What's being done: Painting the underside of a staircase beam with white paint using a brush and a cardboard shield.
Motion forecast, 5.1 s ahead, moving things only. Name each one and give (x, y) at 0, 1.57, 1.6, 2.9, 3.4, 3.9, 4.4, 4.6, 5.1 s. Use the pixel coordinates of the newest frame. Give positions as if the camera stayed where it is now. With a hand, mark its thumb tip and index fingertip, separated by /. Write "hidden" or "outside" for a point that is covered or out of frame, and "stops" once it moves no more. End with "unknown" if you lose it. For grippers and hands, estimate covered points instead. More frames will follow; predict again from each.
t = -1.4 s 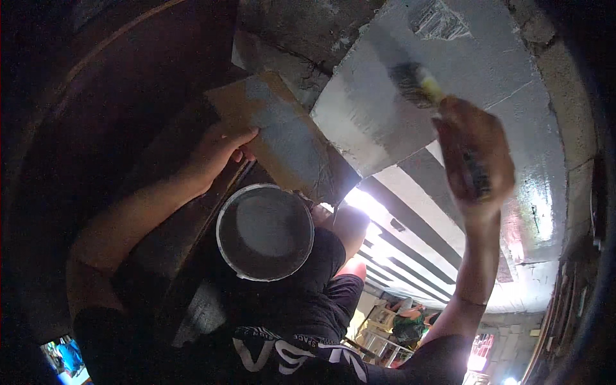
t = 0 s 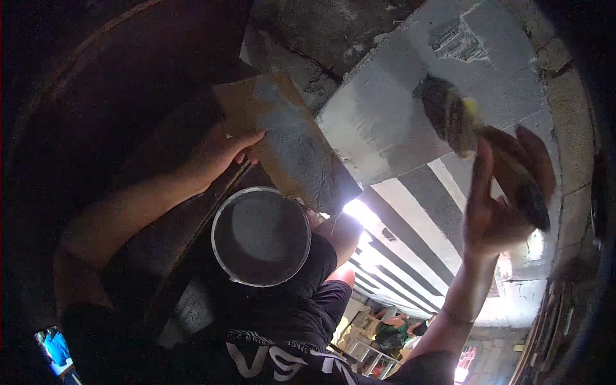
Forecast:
yellow-handled paintbrush: (474, 133) (433, 132) (430, 132) (407, 171) (419, 171) (359, 205) (424, 174) (392, 191) (424, 176)
paint-smeared cardboard piece: (287, 141) (288, 142) (288, 141) (284, 141) (277, 133) (272, 117) stops
left hand: (264, 135)/(254, 145) (257, 135)/(251, 148) (257, 135)/(250, 147) (249, 129)/(245, 136) (231, 121)/(231, 117) (222, 106)/(224, 108) (216, 102)/(222, 106) stops
right hand: (481, 145)/(521, 127) (418, 172)/(438, 157) (413, 174)/(433, 158) (407, 226)/(421, 200) (417, 210)/(422, 196) (343, 241)/(353, 213) (401, 225)/(425, 200) (371, 238)/(390, 213) (381, 229)/(404, 197)

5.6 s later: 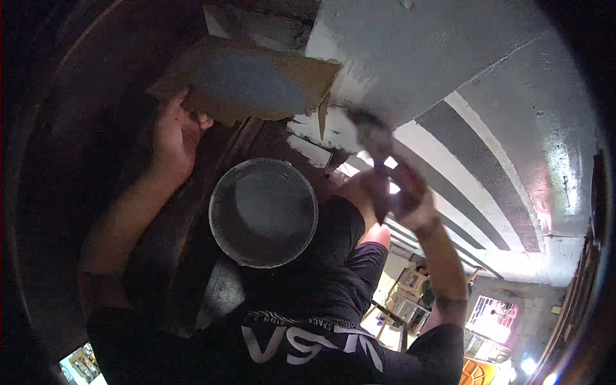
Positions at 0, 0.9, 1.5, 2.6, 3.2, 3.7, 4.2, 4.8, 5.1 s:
yellow-handled paintbrush: (378, 154) (389, 83) (344, 153) hidden (385, 155) (306, 192) (299, 185) (343, 190) (329, 202)
paint-smeared cardboard piece: (247, 82) (239, 80) (242, 79) (235, 73) (250, 62) (262, 69) (270, 69) (280, 74) (272, 83)
left hand: (183, 89)/(193, 85) (171, 86)/(189, 82) (175, 89)/(190, 83) (180, 92)/(192, 91) (191, 81)/(206, 78) (199, 74)/(215, 77) (199, 71)/(215, 74) (208, 75)/(222, 77) (193, 88)/(205, 75)
right hand: (372, 196)/(379, 159) (373, 160)/(394, 99) (354, 185)/(355, 152) unknown

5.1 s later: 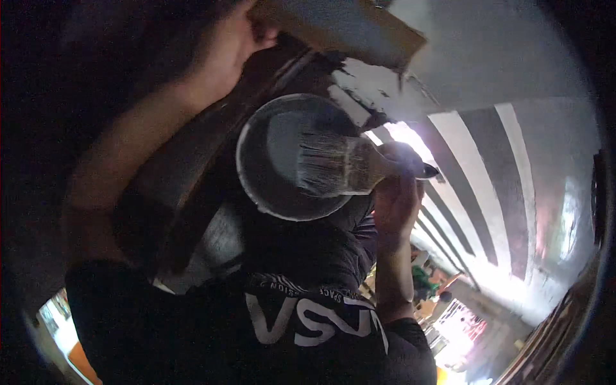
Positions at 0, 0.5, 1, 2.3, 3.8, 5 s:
yellow-handled paintbrush: (366, 166) (368, 164) (366, 161) (361, 163) (374, 174) (461, 51)
paint-smeared cardboard piece: (337, 24) (323, 17) (322, 14) (316, 21) (322, 38) (358, 52)
left hand: (244, 6)/outside (246, 2)/(252, 14) (257, 9)/(263, 5) (257, 6)/(267, 6) (280, 23)/(285, 26) (312, 45)/(335, 52)
right hand: (413, 161)/(403, 142) (409, 159)/(406, 148) (411, 159)/(406, 146) (405, 167)/(391, 159) (415, 177)/(406, 163) (511, 62)/(503, 56)

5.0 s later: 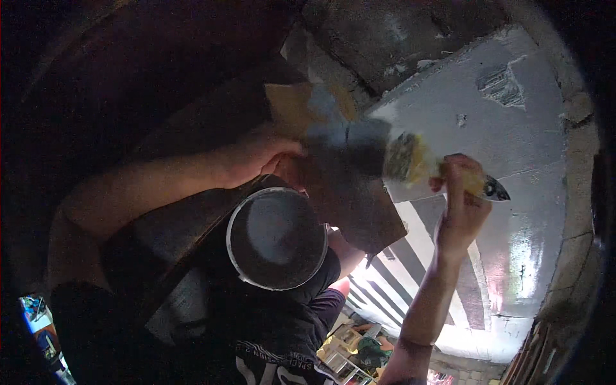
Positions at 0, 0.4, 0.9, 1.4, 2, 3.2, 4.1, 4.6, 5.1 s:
yellow-handled paintbrush: (414, 161) (415, 178) (424, 159) (428, 158) (457, 188) (351, 186) (346, 186) (352, 170) (394, 190)
paint-smeared cardboard piece: (337, 159) (331, 167) (335, 162) (337, 165) (319, 98) (414, 76) (447, 88) (444, 91) (442, 115)
left hand: (304, 149)/(319, 156) (308, 156)/(317, 153) (310, 152)/(317, 156) (301, 152)/(315, 149) (254, 75)/(263, 75) (285, 0)/(307, 20) outside/(299, 3) outside/(297, 12) (276, 6)/(298, 15)
right hand: (452, 166)/(446, 161) (455, 189)/(452, 180) (468, 176)/(461, 171) (466, 177)/(459, 168) (441, 219)/(457, 210) (350, 208)/(351, 193) (352, 202)/(355, 186) (358, 194)/(357, 174) (375, 231)/(378, 217)

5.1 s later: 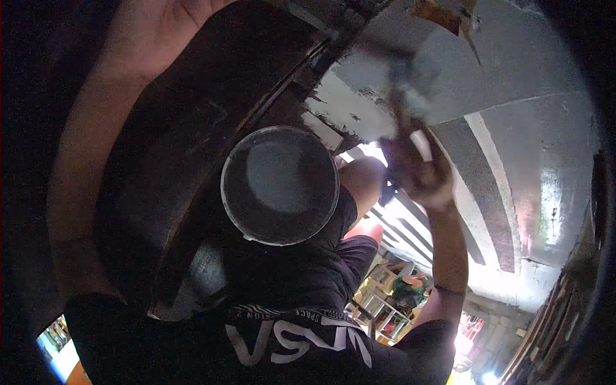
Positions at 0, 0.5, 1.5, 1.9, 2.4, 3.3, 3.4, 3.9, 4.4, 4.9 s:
yellow-handled paintbrush: (406, 111) (428, 109) (365, 158) (402, 144) (388, 153) (385, 156) (406, 148) (357, 163) (400, 89) (327, 116)
paint-smeared cardboard piece: (445, 12) outside outside outside outside outside outside outside outside (450, 8)
right hand: (392, 161)/(393, 143) (403, 163)/(408, 151) (354, 195)/(351, 182) (383, 181)/(391, 170) (372, 181)/(378, 169) (374, 183)/(382, 165) (386, 179)/(394, 167) (353, 191)/(342, 181) (372, 144)/(381, 132) (338, 135)/(336, 125)

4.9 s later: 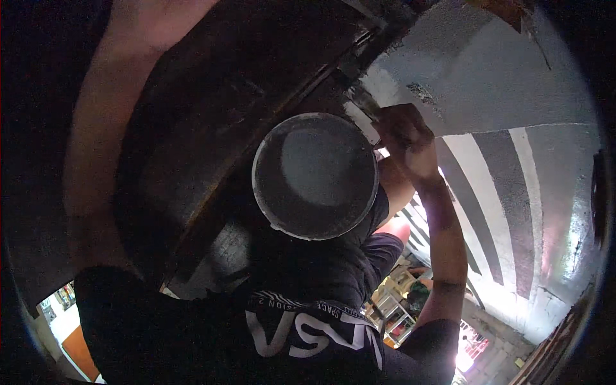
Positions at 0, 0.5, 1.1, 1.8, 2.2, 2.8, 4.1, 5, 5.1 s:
yellow-handled paintbrush: (371, 108) (418, 76) (430, 124) (382, 117) (467, 99) (416, 121) (447, 125) outside (389, 2)
paint-smeared cardboard piece: (505, 12) (496, 5) (478, 21) (468, 37) (467, 33) (436, 42) (338, 28) (341, 47) (336, 47)
right hand: (380, 129)/(379, 118) (395, 131)/(393, 118) (422, 163)/(434, 150) (384, 147)/(391, 123) (452, 146)/(470, 129) (408, 158)/(414, 140) (441, 169)/(454, 160) outside outside

